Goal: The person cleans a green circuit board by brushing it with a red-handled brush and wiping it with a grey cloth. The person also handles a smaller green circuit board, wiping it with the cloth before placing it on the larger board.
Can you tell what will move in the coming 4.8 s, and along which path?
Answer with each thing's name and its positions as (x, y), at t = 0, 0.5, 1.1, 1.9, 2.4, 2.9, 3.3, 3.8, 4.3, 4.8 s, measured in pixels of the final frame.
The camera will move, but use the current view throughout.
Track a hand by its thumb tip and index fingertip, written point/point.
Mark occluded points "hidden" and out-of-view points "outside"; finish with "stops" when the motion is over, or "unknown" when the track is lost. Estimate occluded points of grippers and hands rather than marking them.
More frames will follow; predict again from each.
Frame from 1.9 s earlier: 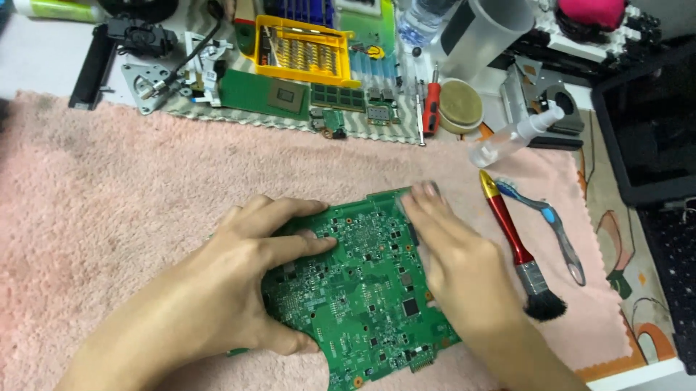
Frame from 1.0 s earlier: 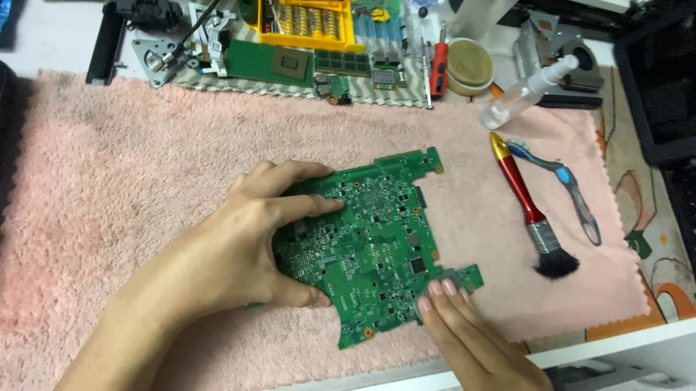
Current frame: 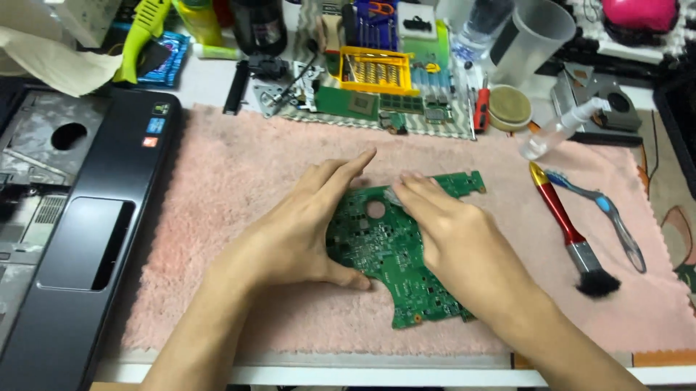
large green circuit board: (400, 239) (403, 242) (403, 243) (407, 244) (408, 244) (411, 244) (413, 245) (418, 246) (451, 228) (415, 231)
grey cloth: (393, 195) (401, 258) (402, 186) (419, 186) (467, 330) (467, 232) (518, 293) (587, 270) (600, 281) (592, 299)
left hand: (368, 294)/(374, 150) (365, 287)/(370, 164) (386, 304)/(392, 177) (385, 304)/(396, 183) (383, 301)/(394, 184) (384, 306)/(397, 184) (378, 303)/(397, 184) (376, 295)/(394, 170) (413, 294)/(392, 135) (390, 299)/(361, 166)
right hand: (438, 234)/(394, 184) (447, 326)/(386, 268) (435, 213)/(398, 178) (448, 217)/(411, 180) outside/(465, 325) (505, 313)/(443, 242) (600, 365)/(514, 302) (634, 316)/(588, 278) (608, 300)/(593, 245) (593, 293)/(582, 265)

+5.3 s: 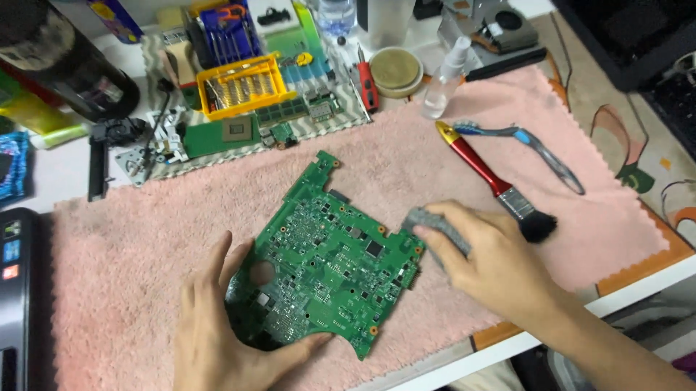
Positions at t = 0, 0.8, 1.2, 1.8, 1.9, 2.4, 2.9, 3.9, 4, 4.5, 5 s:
large green circuit board: (310, 272) (311, 268) (313, 265) (313, 269) (314, 270) (312, 270) (308, 268) (291, 273) (292, 275) (299, 270) (272, 292)
grey cloth: (435, 228) (398, 256) (429, 206) (410, 224) (396, 252) (387, 274) (398, 256) (382, 237) (325, 334) (384, 203) (280, 356)
left hand: (322, 338)/(238, 242) (327, 344)/(222, 235) (330, 337)/(228, 235) (330, 340)/(234, 241) (330, 341)/(236, 242) (330, 339)/(234, 240) (330, 336)/(233, 237) (331, 340)/(224, 240) (321, 330)/(222, 240) (333, 341)/(230, 238) (285, 384)/(172, 296)
right hand: (421, 235)/(422, 219) (403, 272)/(399, 251) (426, 206)/(440, 203) (417, 224)/(409, 226) (398, 256)/(393, 257) (405, 287)/(397, 280) (419, 268)/(405, 267) (381, 243)/(388, 242) (335, 341)/(321, 328) (391, 201)/(381, 200) (266, 366)/(272, 345)

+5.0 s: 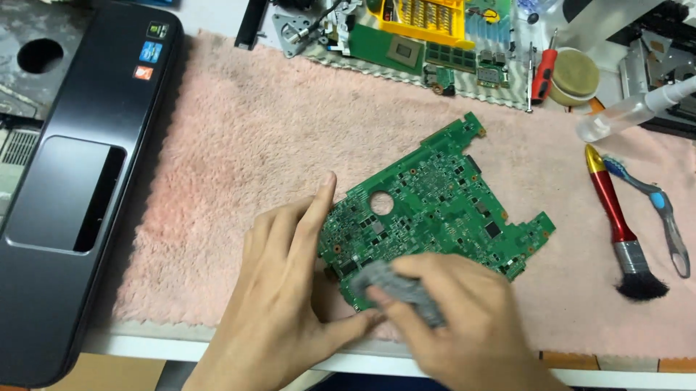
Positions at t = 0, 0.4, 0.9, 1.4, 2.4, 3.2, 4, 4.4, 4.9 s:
large green circuit board: (424, 226) (413, 233) (423, 227) (415, 228) (410, 221) (420, 241) (460, 248) (491, 308) (538, 328)
grey cloth: (396, 289) (466, 222) (484, 203) (506, 188) (350, 214) (437, 144) (610, 193) (645, 190) (645, 190)
left hand: (383, 316)/(329, 181) (380, 319)/(317, 182) (380, 318)/(322, 182) (381, 316)/(324, 184) (378, 317)/(271, 170) (390, 314)/(314, 172) (424, 308)/(371, 160) outside/(383, 198) (426, 385)/(401, 199)
right hand: (375, 292)/(392, 275) (452, 223)/(475, 226) (477, 209)/(482, 213) (488, 187)/(497, 191) (345, 217)/(362, 216) (428, 152)/(424, 134) (623, 188)/(659, 166) outside/(594, 204) outside/(655, 215)

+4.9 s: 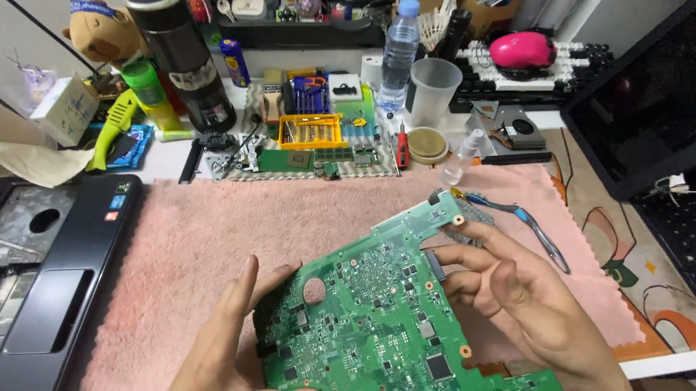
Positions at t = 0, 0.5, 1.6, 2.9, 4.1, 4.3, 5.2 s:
large green circuit board: (364, 326) (352, 315) (342, 261) (351, 281) (381, 297) stops
grey cloth: (472, 215) (472, 215) (395, 252) hidden hidden hidden hidden
left hand: outside/(248, 255) (293, 377)/(255, 246) (302, 305)/(282, 200) (285, 325)/(247, 183) (260, 278)/(278, 256) stops
right hand: (504, 268)/(449, 227) (484, 242)/(444, 216) (396, 257)/(405, 249) (472, 197)/(451, 201) (488, 210)/(479, 220) (489, 211)/(481, 220) (489, 205)/(484, 224)

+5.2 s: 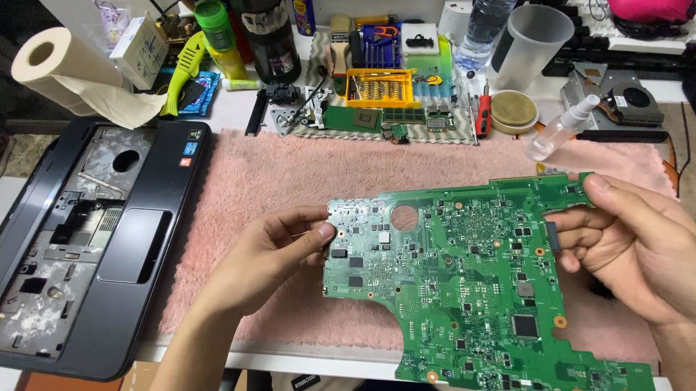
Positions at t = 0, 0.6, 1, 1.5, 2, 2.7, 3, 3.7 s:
large green circuit board: (451, 269) (468, 249) (453, 261) (455, 262) (470, 280) (459, 294) (433, 276) (460, 278)
left hand: (329, 233)/(343, 216) (346, 276)/(351, 270) (410, 328)/(405, 311) (415, 323)/(405, 315) (429, 311)/(433, 309) (472, 265)/(476, 264) (533, 53)/(518, 62) (388, 94)/(406, 89)
right hand: (594, 186)/(584, 207) (618, 180)/(573, 206) (610, 185)/(561, 184) (612, 192)/(555, 217) (620, 212)/(576, 222) (576, 242)/(561, 240) (553, 248)/(542, 251) (603, 233)/(588, 240)

